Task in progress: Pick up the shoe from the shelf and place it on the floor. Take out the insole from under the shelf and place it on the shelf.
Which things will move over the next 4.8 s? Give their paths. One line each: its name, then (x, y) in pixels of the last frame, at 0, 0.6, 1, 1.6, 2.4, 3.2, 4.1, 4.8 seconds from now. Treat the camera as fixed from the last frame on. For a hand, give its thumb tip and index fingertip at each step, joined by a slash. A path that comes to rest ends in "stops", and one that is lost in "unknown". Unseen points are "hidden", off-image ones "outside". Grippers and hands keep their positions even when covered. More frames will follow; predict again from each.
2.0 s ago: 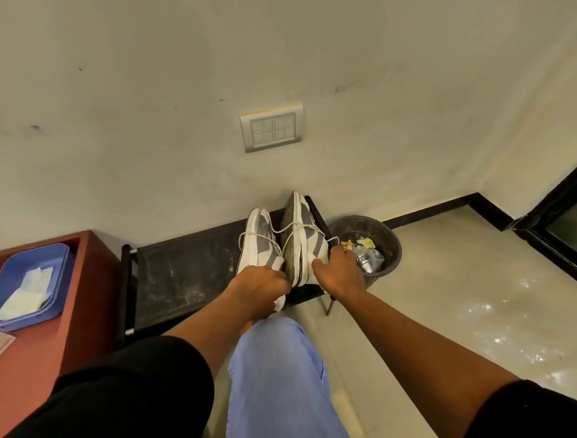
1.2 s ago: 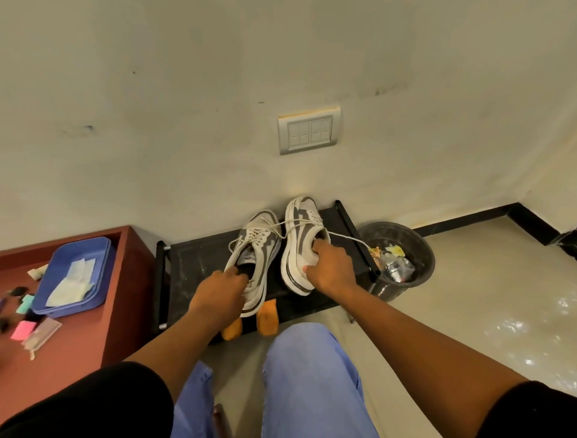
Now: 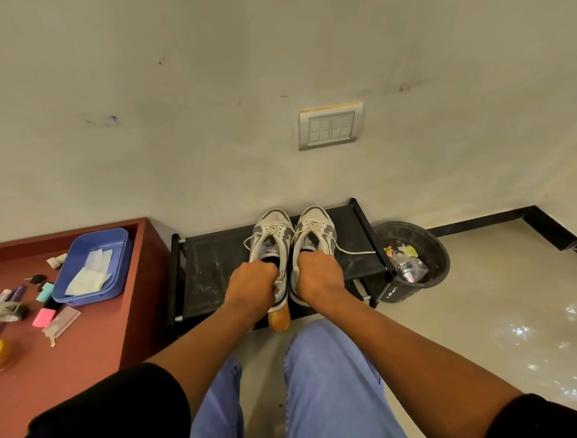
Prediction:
white and grey sneaker: (269, 256) (201, 230) outside outside outside outside outside outside
white and grey sneaker: (313, 251) (254, 222) outside outside outside outside hidden hidden
orange insole: (279, 318) (279, 318) (279, 318) (279, 318) (279, 318) (279, 318) (279, 318) (276, 306)
left hand: (265, 284)/(265, 286) (190, 271)/(185, 281) outside outside outside outside (125, 355)/(135, 348) (251, 319)/(246, 323)
right hand: (301, 275)/(303, 266) (247, 252)/(243, 245) outside outside outside outside (146, 349)/(166, 339) (267, 327)/(272, 309)

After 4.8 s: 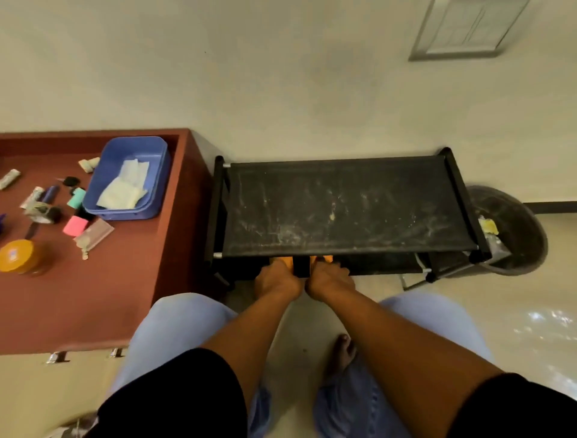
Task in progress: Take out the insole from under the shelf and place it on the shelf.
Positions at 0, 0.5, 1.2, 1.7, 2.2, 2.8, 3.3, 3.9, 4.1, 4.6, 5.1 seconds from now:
orange insole with dark stains: (283, 262) hidden hidden hidden (285, 338) (266, 221) (262, 198) (270, 198) (270, 199) (271, 201) (270, 204)
orange insole: (321, 260) hidden hidden hidden (335, 338) (337, 244) (333, 194) (321, 192) (320, 192) (319, 197) (316, 196)
left hand: (294, 270)/(286, 272) (286, 265)/(273, 266) (298, 251)/(280, 258) (307, 272)/(284, 285) (326, 341)/(295, 314) (281, 250)/(257, 238) (276, 216)/(262, 216) (289, 224)/(268, 220) (289, 226)/(268, 221) (288, 231)/(271, 224) (256, 186)/(249, 188)
right hand: (310, 282)/(317, 263) (309, 265)/(322, 247) (305, 248)/(330, 252) (306, 275)/(318, 279) (330, 324)/(350, 309) (325, 244)/(345, 218) (317, 204)/(339, 192) (309, 210)/(329, 207) (305, 214)/(326, 209) (310, 222)/(323, 214) (264, 208)/(270, 193)

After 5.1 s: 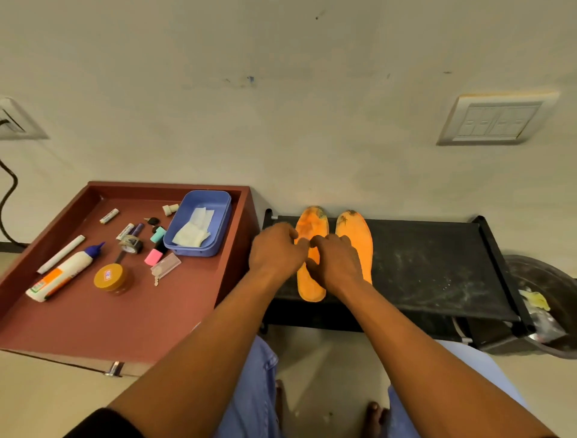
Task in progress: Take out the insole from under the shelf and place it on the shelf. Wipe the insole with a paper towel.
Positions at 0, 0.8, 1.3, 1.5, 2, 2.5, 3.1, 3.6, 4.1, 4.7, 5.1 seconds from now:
orange insole with dark stains: (312, 254) (312, 254) (312, 254) (312, 254) (312, 254) (312, 254) (312, 254) (318, 250) (321, 237) (314, 218) (311, 220)
folded white paper towel: (190, 236) (199, 230) (233, 204) (271, 201) (318, 208) (317, 212) (325, 221) (342, 219) (342, 194) (316, 191) (305, 203)
left hand: (303, 238)/(297, 239) (192, 236)/(186, 221) (223, 196)/(229, 190) (263, 189)/(264, 178) (304, 203)/(300, 201) (314, 210)/(307, 209) (301, 225)/(292, 229) (311, 232)/(305, 241) (312, 216)/(311, 211) (301, 185)/(317, 185) (301, 186)/(322, 194)
right hand: (307, 258)/(313, 244) (290, 264)/(297, 251) (286, 246)/(286, 238) (295, 217)/(294, 210) (326, 209)/(330, 197) (315, 221)/(321, 206) (330, 220)/(331, 217) (341, 220)/(348, 212) (349, 198)/(350, 191) (315, 201)/(311, 191) (307, 210)/(303, 201)

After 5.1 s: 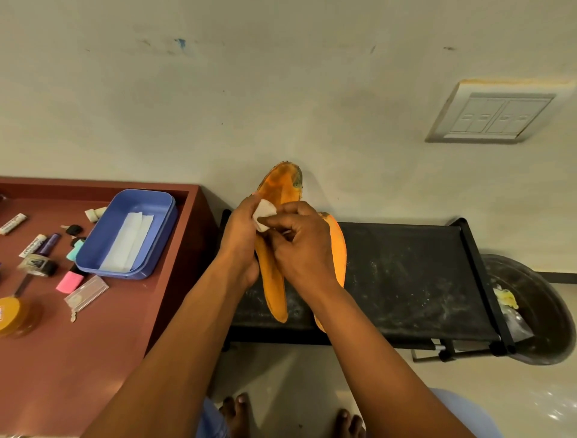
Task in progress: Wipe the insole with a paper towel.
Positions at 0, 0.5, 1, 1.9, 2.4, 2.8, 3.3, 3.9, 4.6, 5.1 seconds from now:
orange insole with dark stains: (270, 239) (296, 249) (264, 236) (284, 247) (278, 244) (290, 254) (253, 222) (287, 236) (263, 216) (291, 234)
folded white paper towel: (264, 214) (326, 194) (261, 243) (305, 214) (285, 218) (328, 201) (256, 253) (307, 209) (267, 246) (293, 211)
left hand: (258, 194)/(286, 203) (296, 202)/(308, 212) (255, 191)/(279, 201) (282, 198)/(299, 204) (274, 200)/(296, 204) (296, 205)/(307, 208) (232, 186)/(258, 192) (275, 191)/(289, 195) (238, 183)/(270, 189) (278, 194)/(307, 201)
right hand: (267, 225)/(261, 213) (327, 198)/(331, 189) (257, 240)/(259, 232) (308, 214)/(307, 206) (288, 220)/(284, 214) (332, 197)/(333, 189) (253, 251)/(253, 240) (312, 206)/(310, 200) (260, 244)/(264, 236) (294, 207)/(293, 200)

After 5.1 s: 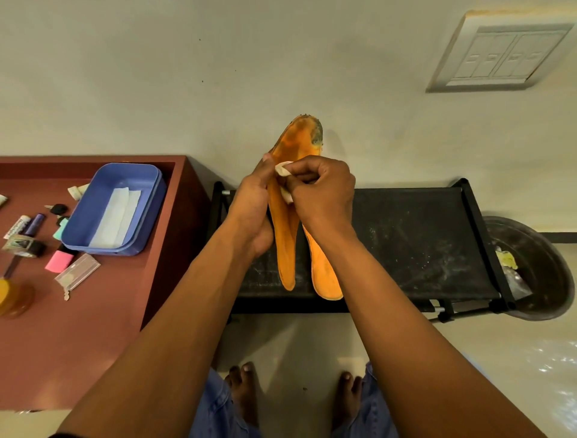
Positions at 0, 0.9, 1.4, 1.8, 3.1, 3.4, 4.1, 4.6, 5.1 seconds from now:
orange insole with dark stains: (283, 199) (275, 197) (280, 206) (251, 185) (273, 173) (269, 174) (254, 165) (238, 160) (225, 162)
folded white paper towel: (284, 175) (286, 177) (310, 167) (260, 216) (268, 206) (263, 220) (259, 225) (267, 217) (265, 233)
left hand: (267, 157)/(299, 164) (255, 155)/(281, 162) (270, 156)/(286, 161) (225, 149)/(257, 154) (245, 149)/(289, 159) (244, 148)/(287, 157) (222, 136)/(265, 144) (204, 144)/(255, 144) (191, 144)/(242, 144)
right hand: (285, 170)/(283, 163) (291, 176)/(289, 169) (313, 169)/(313, 158) (256, 215)/(255, 205) (262, 205)/(265, 195) (258, 218)/(261, 208) (253, 222)/(257, 213) (258, 204)/(264, 200) (263, 227)/(266, 222)

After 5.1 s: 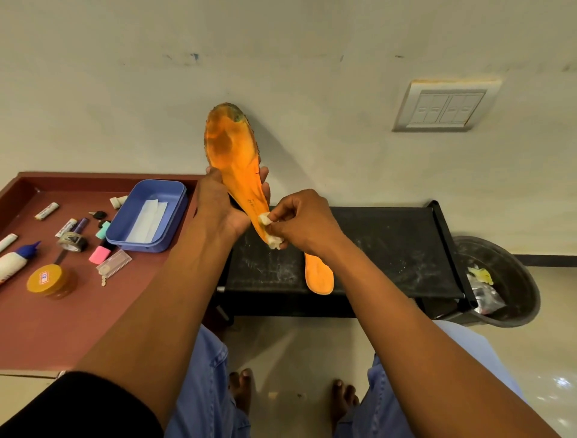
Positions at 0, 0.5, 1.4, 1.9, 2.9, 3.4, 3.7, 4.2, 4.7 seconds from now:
orange insole with dark stains: (241, 177) (242, 176) (250, 174) (279, 191) (274, 189) (289, 214) (274, 200) (278, 199) (265, 184)
folded white paper towel: (269, 229) (266, 233) (278, 213) (280, 188) (264, 206) (318, 172) (265, 214) (280, 193) (268, 214)
left hand: (217, 163)/(253, 165) (216, 160)/(249, 164) (226, 165)/(259, 166) (261, 173)/(295, 180) (258, 169)/(281, 177) (290, 181)/(305, 197) (264, 177)/(287, 188) (266, 174)/(288, 183) (248, 169)/(273, 174)
right hand: (267, 225)/(269, 221) (264, 231)/(264, 224) (276, 207)/(278, 205) (281, 188)/(282, 187) (271, 207)/(266, 200) (319, 165)/(322, 165) (263, 211)/(265, 206) (284, 193)/(283, 192) (260, 208)/(266, 206)

